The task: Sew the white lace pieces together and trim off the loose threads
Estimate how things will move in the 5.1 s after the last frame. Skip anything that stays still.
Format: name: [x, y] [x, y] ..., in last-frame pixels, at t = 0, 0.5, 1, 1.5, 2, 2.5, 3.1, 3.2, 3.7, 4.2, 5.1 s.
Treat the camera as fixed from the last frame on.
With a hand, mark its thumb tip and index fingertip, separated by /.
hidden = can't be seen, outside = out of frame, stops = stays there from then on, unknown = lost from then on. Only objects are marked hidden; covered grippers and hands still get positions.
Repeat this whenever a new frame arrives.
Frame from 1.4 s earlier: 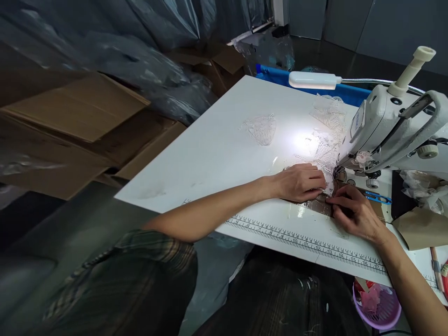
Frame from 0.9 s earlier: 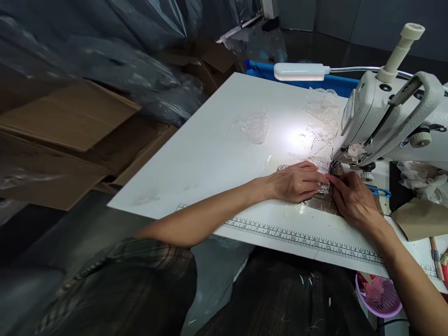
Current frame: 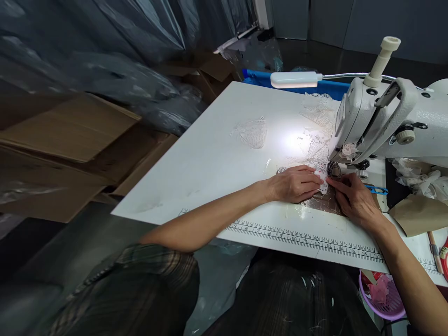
white lace piece: [320, 175] [321, 174] [320, 175] [318, 176] [318, 173] [319, 170] [319, 167] [319, 168] [319, 166] [321, 159] [321, 158]
left hand: [317, 190]/[319, 191] [318, 191]/[321, 193] [318, 192]/[322, 193] [319, 183]/[319, 177] [320, 189]/[326, 178] [323, 195]/[326, 178] [321, 178]/[324, 177] [321, 178]/[324, 177] [321, 180]/[327, 178] stops
right hand: [336, 190]/[324, 179] [338, 190]/[323, 180] [337, 195]/[322, 189] [334, 195]/[321, 188] [334, 195]/[321, 189] [333, 196]/[321, 189] [332, 193]/[321, 185] stops

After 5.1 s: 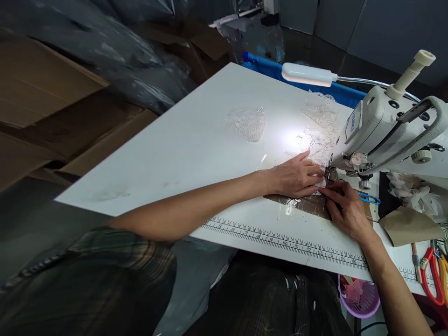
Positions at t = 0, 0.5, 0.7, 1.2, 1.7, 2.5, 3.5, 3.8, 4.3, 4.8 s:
white lace piece: [320, 161] [318, 159] [318, 157] [321, 161] [321, 161] [321, 160] [324, 155] [323, 153] [323, 154] [314, 175]
blue thread snips: [367, 198] [367, 198] [367, 198] [367, 198] [367, 198] [367, 198] [331, 174] [328, 172] [328, 171] [365, 190]
left hand: [318, 188]/[321, 184] [319, 184]/[323, 179] [321, 182]/[323, 175] [321, 179]/[321, 173] [322, 171]/[321, 175] [319, 178]/[321, 185] [320, 173]/[326, 159] [320, 174]/[327, 158] [319, 175]/[328, 156] [319, 163]/[320, 166]
right hand: [330, 197]/[315, 188] [328, 194]/[318, 185] [328, 192]/[319, 181] [342, 188]/[338, 180] [330, 194]/[322, 183] [361, 195]/[357, 185] [327, 176]/[333, 181] [324, 174]/[331, 181] [322, 174]/[328, 177] [358, 189]/[357, 186]

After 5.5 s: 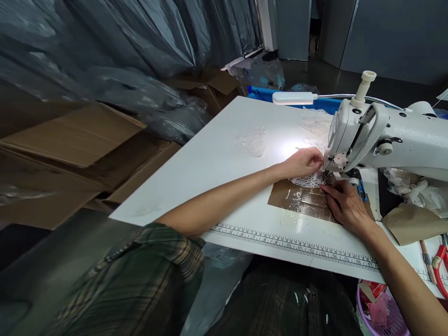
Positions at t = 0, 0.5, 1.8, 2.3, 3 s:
white lace piece: [309, 177] [316, 172] [318, 172] [318, 173] [318, 167]
left hand: [316, 161]/[319, 163] [313, 185]/[315, 185] [319, 183]/[317, 188] [320, 183]/[317, 189] [315, 191]/[316, 192]
right hand: [326, 195]/[318, 185] [333, 193]/[324, 184] [339, 191]/[330, 185] [332, 194]/[321, 187] [330, 196]/[321, 187]

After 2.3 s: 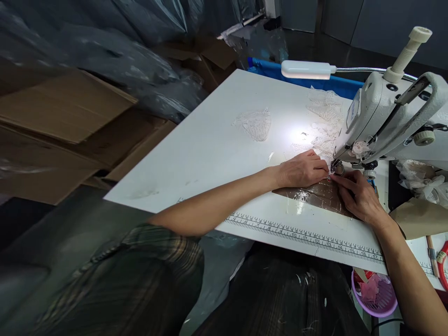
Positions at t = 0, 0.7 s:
left hand: [327, 173]/[324, 179] [322, 181]/[322, 182]

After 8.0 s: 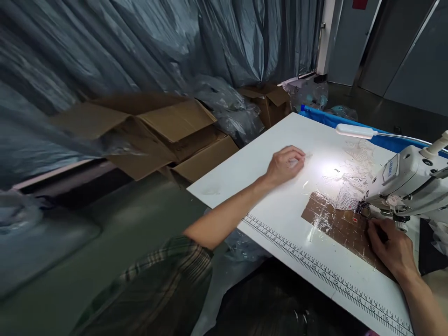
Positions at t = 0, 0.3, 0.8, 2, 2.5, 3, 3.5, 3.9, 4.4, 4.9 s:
white lace piece: [349, 195] [349, 195] [351, 186] [358, 185] stops
white lace piece: [300, 161] [320, 218] [316, 217] [340, 238] [339, 217] [345, 216] stops
left hand: [303, 160]/[303, 165] [325, 224]/[321, 225] [353, 189]/[352, 185] [349, 235]/[353, 236] [343, 200]/[346, 200] [350, 219]/[355, 212] [350, 224]/[348, 225] [352, 226]/[344, 226] [346, 223]/[346, 225] [348, 222]/[348, 224]
right hand: [369, 224]/[368, 223] [368, 222]/[366, 221] [376, 218]/[374, 224] [340, 250]/[341, 245] [357, 221]/[358, 225] [359, 225]/[357, 222] [365, 222]/[356, 219] [359, 225]/[351, 212] [363, 227]/[351, 214] [363, 227]/[352, 213]

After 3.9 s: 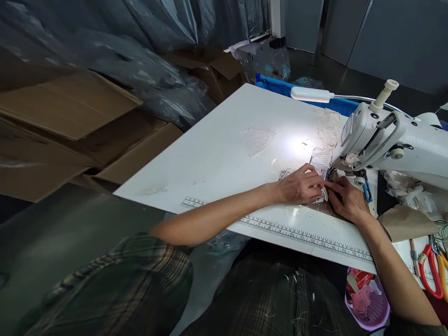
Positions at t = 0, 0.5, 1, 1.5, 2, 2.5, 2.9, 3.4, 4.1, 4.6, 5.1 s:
white lace piece: [317, 182] [317, 184] [317, 184] [318, 181] [317, 181] [318, 180] [318, 179] [318, 174] [318, 171] [320, 167] [319, 165]
left hand: [323, 193]/[316, 195] [318, 192]/[318, 194] [319, 191]/[320, 192] [320, 192]/[320, 192] [320, 191]/[322, 184] [321, 191]/[318, 184] [322, 183]/[324, 183] [321, 184]/[326, 182] stops
right hand: [329, 191]/[321, 182] [332, 192]/[322, 184] [333, 192]/[323, 183] [330, 198]/[320, 193] [329, 200]/[319, 192] [329, 200]/[319, 191] stops

